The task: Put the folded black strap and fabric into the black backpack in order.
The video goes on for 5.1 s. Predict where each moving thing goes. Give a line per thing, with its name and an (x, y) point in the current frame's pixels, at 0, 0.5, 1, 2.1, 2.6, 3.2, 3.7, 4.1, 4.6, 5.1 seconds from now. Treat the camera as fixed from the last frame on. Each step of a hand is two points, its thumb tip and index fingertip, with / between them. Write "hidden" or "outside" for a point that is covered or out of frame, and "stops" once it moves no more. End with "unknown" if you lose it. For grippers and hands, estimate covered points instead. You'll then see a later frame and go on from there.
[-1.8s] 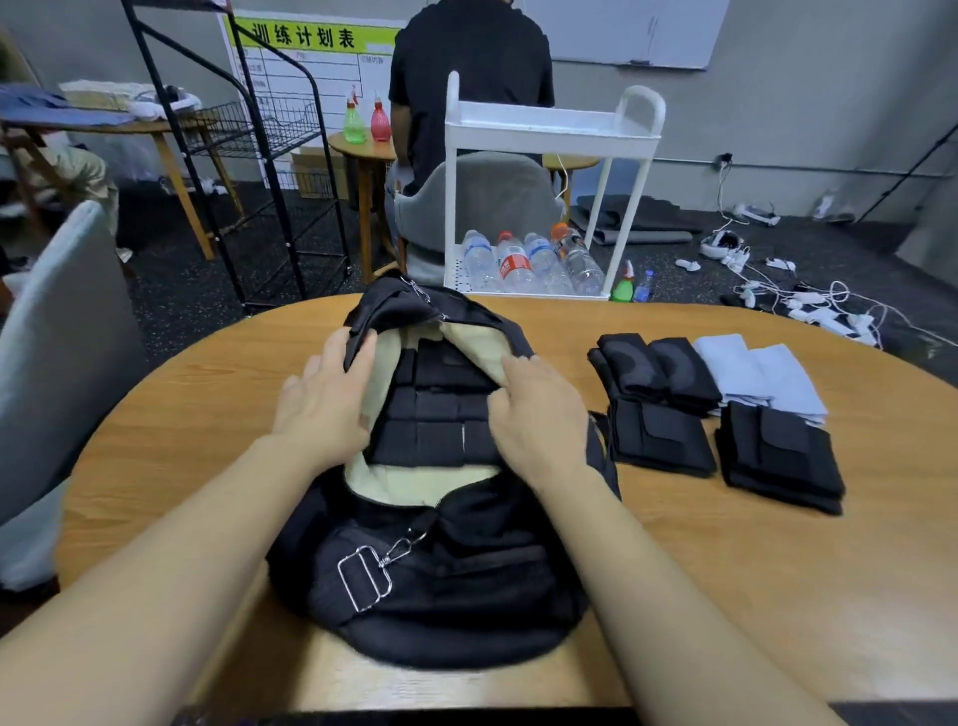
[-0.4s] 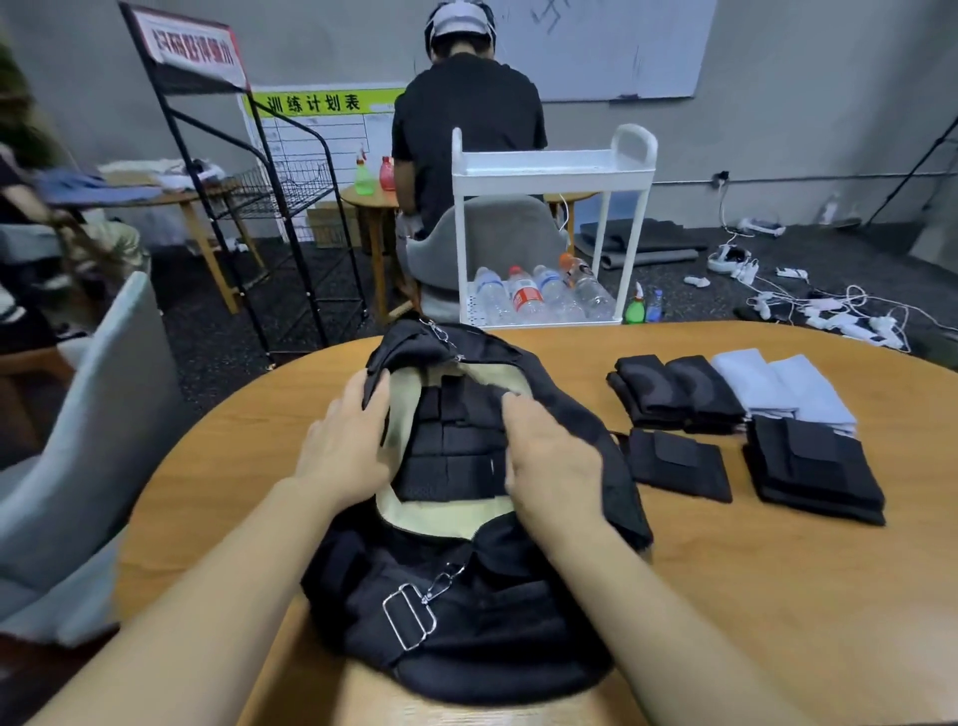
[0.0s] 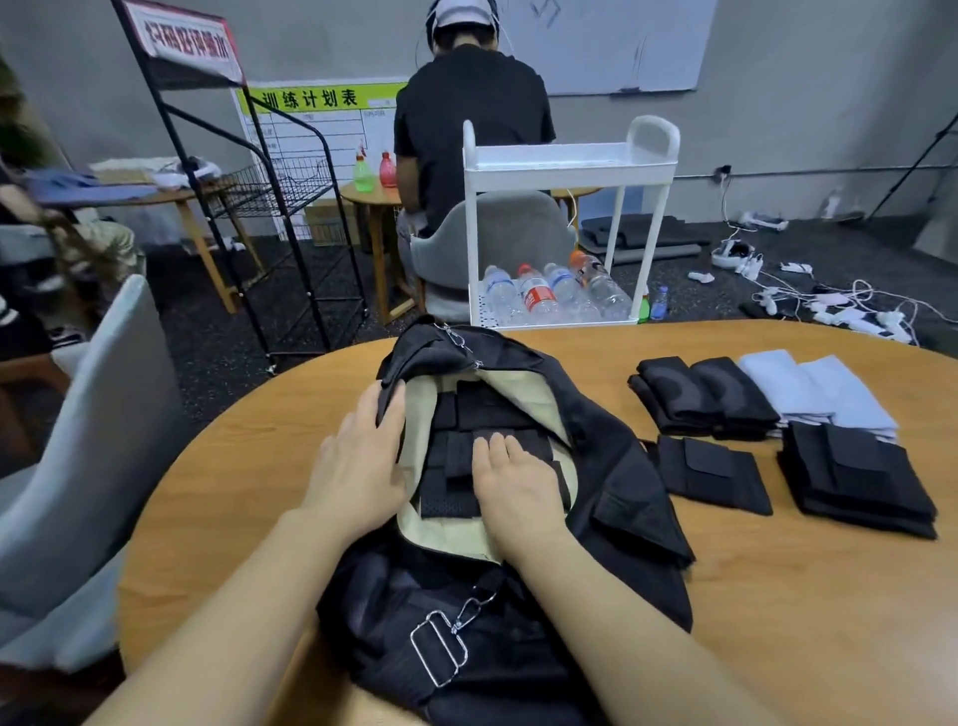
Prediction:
black backpack: (501, 546) (498, 549) (495, 541) (496, 537) (514, 542) (502, 548) (505, 545) (507, 543) (505, 535) (524, 551)
folded black strap: (711, 473) (711, 473) (711, 473) (691, 469) (731, 472) (482, 435) (478, 453) (507, 457) stops
left hand: (397, 461)/(397, 374) (400, 464)/(400, 378) (399, 474)/(399, 386) (404, 482)/(413, 393) (412, 479)/(409, 391) (408, 461)/(397, 373) (410, 464)/(402, 376) (432, 477)/(439, 417) outside/(508, 523) (473, 679)/(479, 596)
right hand: (498, 500)/(488, 453) (498, 497)/(485, 465) (575, 483)/(567, 471) (728, 487)/(707, 485) (751, 492)/(727, 472) (511, 494)/(497, 448) (483, 486)/(484, 437) (528, 549)/(526, 540) (533, 689)/(521, 552) (580, 629)/(629, 581)

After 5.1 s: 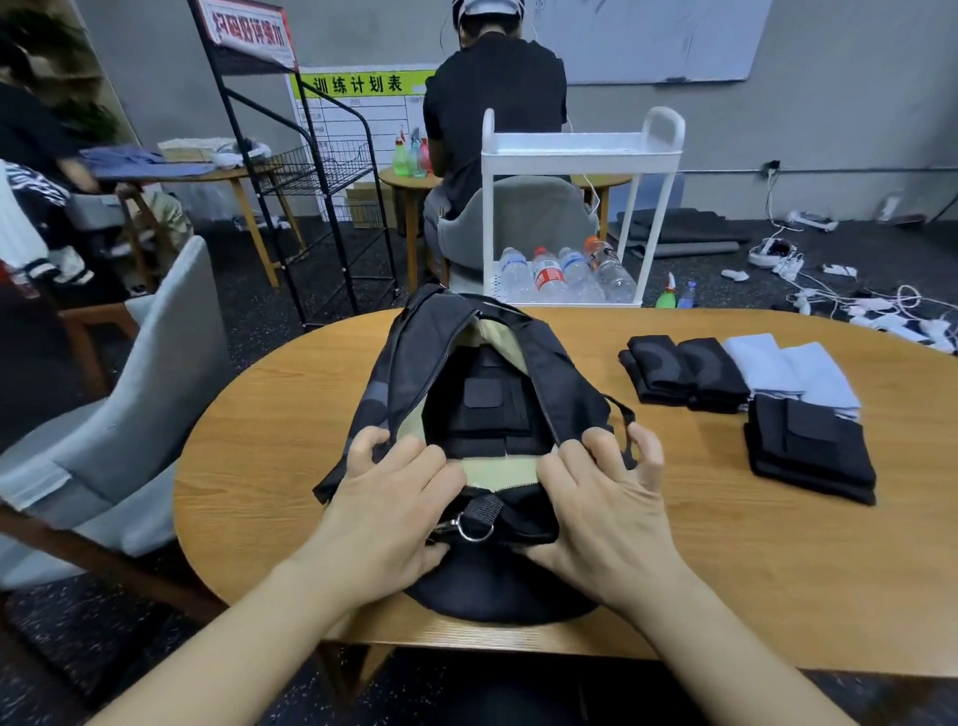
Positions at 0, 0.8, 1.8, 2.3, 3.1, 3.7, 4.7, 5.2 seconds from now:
black backpack: (486, 464) (487, 482) (491, 468) (491, 472) (482, 415) (484, 419) (475, 414) (475, 414)
left hand: (438, 559)/(446, 492) (463, 404)/(457, 337) (475, 456)/(462, 425) (448, 684)/(467, 519) (462, 561)/(464, 453) (432, 580)/(435, 492) (732, 495)/(734, 418) (772, 455)/(755, 408)
right hand: (526, 529)/(566, 490) (511, 393)/(523, 376) (488, 498)/(492, 429) (564, 655)/(578, 539) (536, 557)/(542, 465) (531, 516)/(571, 452) (763, 489)/(817, 430) (799, 445)/(834, 420)

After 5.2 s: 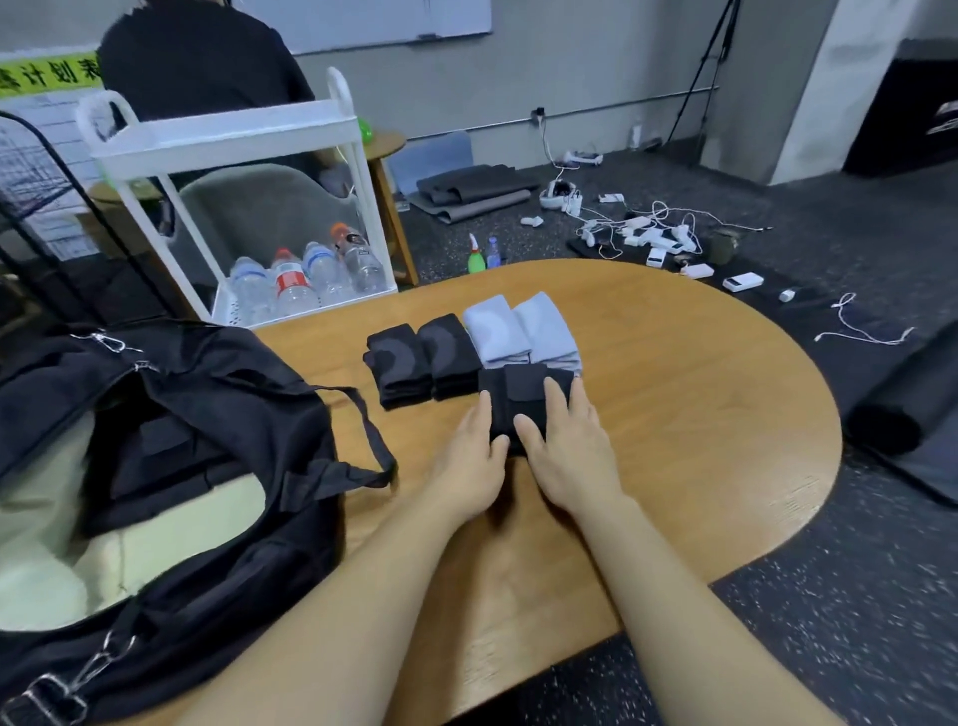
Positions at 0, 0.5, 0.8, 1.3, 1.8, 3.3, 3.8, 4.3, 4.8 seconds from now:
folded black strap: (525, 397) (474, 433) (435, 474) (415, 490) (419, 487) (191, 526) (180, 535) stops
folded black strap: hidden hidden hidden hidden hidden (396, 509) (396, 509) (408, 505) (419, 496)
left hand: (502, 433)/(483, 385) (453, 472)/(430, 423) (413, 522)/(388, 466) (366, 518)/(364, 481) (369, 514)/(348, 472) (98, 585)/(130, 542) (118, 549)/(129, 512) (370, 502)/(359, 481) (367, 466)/(371, 446)
right hand: (521, 414)/(551, 375) (473, 459)/(500, 408) (435, 507)/(463, 445) (434, 500)/(471, 464) (462, 480)/(473, 465) (227, 511)/(229, 516) (212, 500)/(217, 496) (422, 508)/(450, 433) (439, 488)/(460, 427)

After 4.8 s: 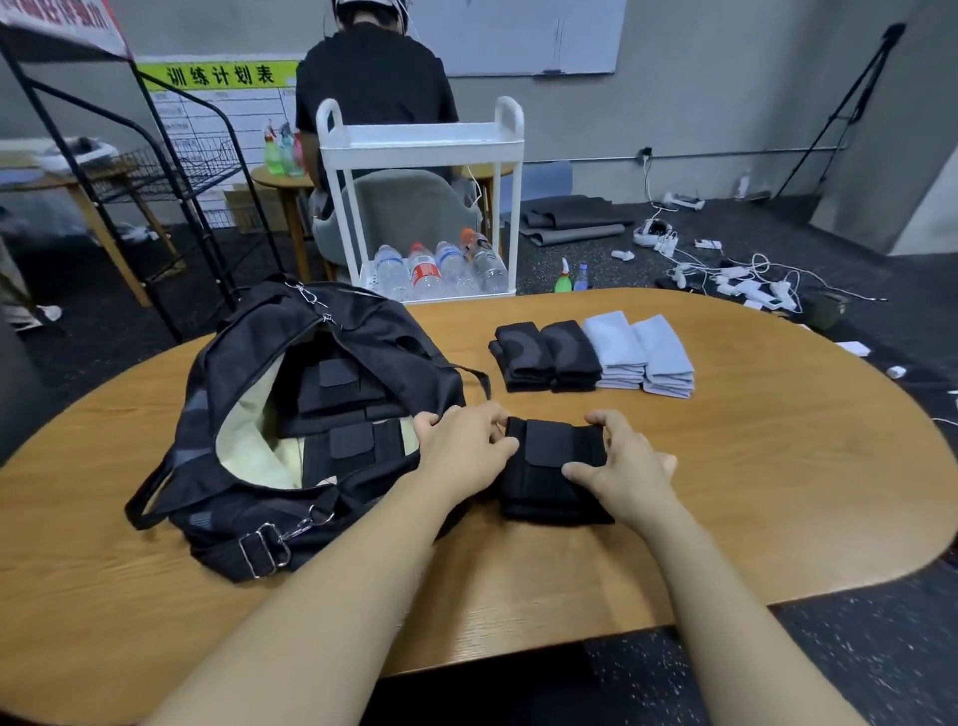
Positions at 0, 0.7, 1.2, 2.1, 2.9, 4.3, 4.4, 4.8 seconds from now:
folded black strap: (551, 460) (357, 412) (343, 439) (333, 445) (342, 447) hidden hidden hidden
folded black strap: hidden (565, 478) (565, 478) (565, 478) (552, 477) (461, 407) (413, 398) (349, 438)
left hand: (510, 425)/(512, 412) (317, 383)/(321, 361) (308, 427)/(312, 403) (302, 467)/(302, 457) (526, 475)/(519, 444) (426, 391)/(406, 359) (379, 382)/(357, 353) (307, 450)/(324, 428)
right hand: (563, 459)/(587, 412) (378, 405)/(401, 355) (375, 435)/(386, 404) (369, 431)/(377, 439) (574, 472)/(605, 424) (491, 409)/(502, 420) (455, 401)/(458, 409) (386, 426)/(388, 440)

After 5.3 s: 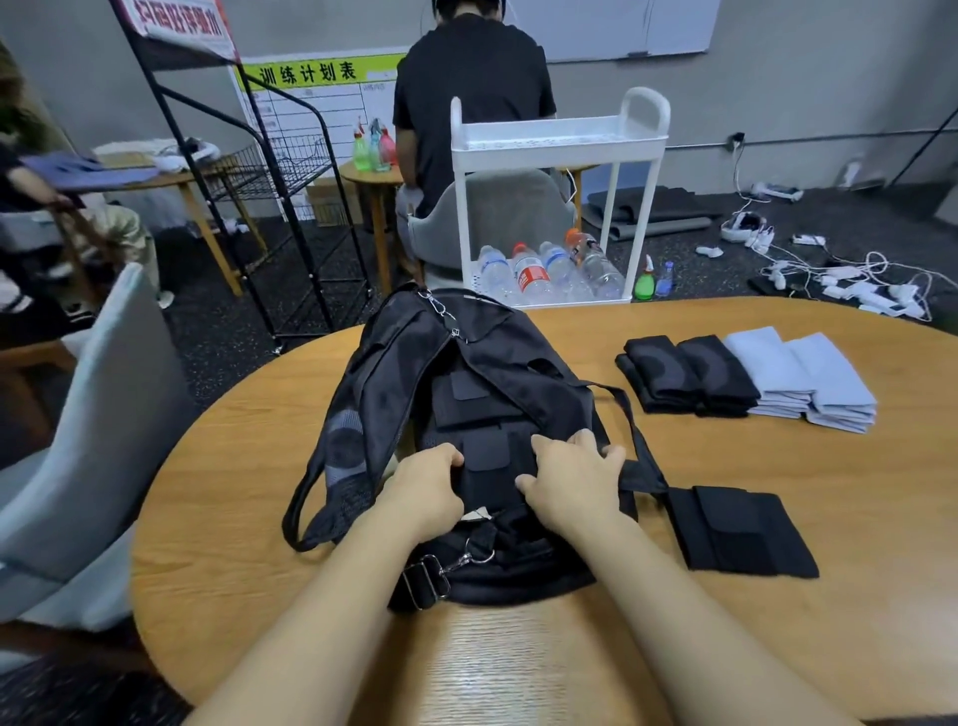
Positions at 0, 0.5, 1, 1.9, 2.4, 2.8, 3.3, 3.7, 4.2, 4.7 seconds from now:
folded black strap: (739, 528) (739, 528) (734, 534) (764, 518) (632, 438) (498, 460) (492, 466) (488, 469) (490, 471) (474, 476)
left hand: (448, 505)/(464, 456) (431, 489)/(452, 452) (648, 479)/(650, 455) (709, 487)/(701, 471) (581, 405)/(563, 376) (454, 457)/(459, 440) (460, 492)/(460, 455) (464, 499)/(467, 423) (460, 472)/(464, 434) (404, 401)/(413, 379)
right hand: (521, 463)/(537, 463) (538, 452)/(540, 448) (734, 491)/(731, 458) (761, 514)/(778, 503) (643, 432)/(681, 433) (535, 446)/(537, 437) (527, 462)/(541, 461) (511, 489)/(496, 446) (503, 476)/(493, 459) (476, 479)/(470, 430)

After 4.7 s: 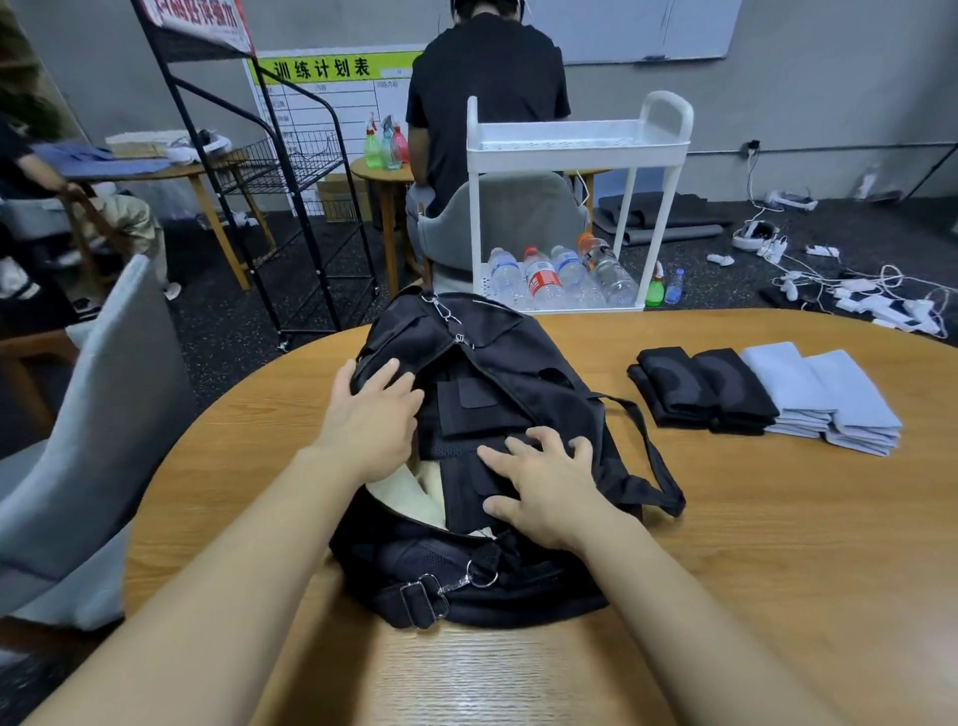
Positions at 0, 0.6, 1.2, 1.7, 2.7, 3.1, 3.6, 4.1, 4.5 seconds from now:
left hand: (412, 408)/(422, 384) (420, 352)/(450, 343) (440, 360)/(462, 338) (434, 353)/(468, 307) (425, 402)/(433, 347) (445, 416)/(450, 371) (457, 461)/(481, 420) (512, 432)/(529, 384) (666, 408)/(685, 370)
right hand: (484, 491)/(479, 440) (491, 375)/(506, 393) (520, 357)/(528, 352) (548, 360)/(532, 342) (479, 476)/(505, 434) (470, 477)/(499, 433) (483, 497)/(490, 454) (610, 453)/(606, 435) (771, 449)/(768, 420)

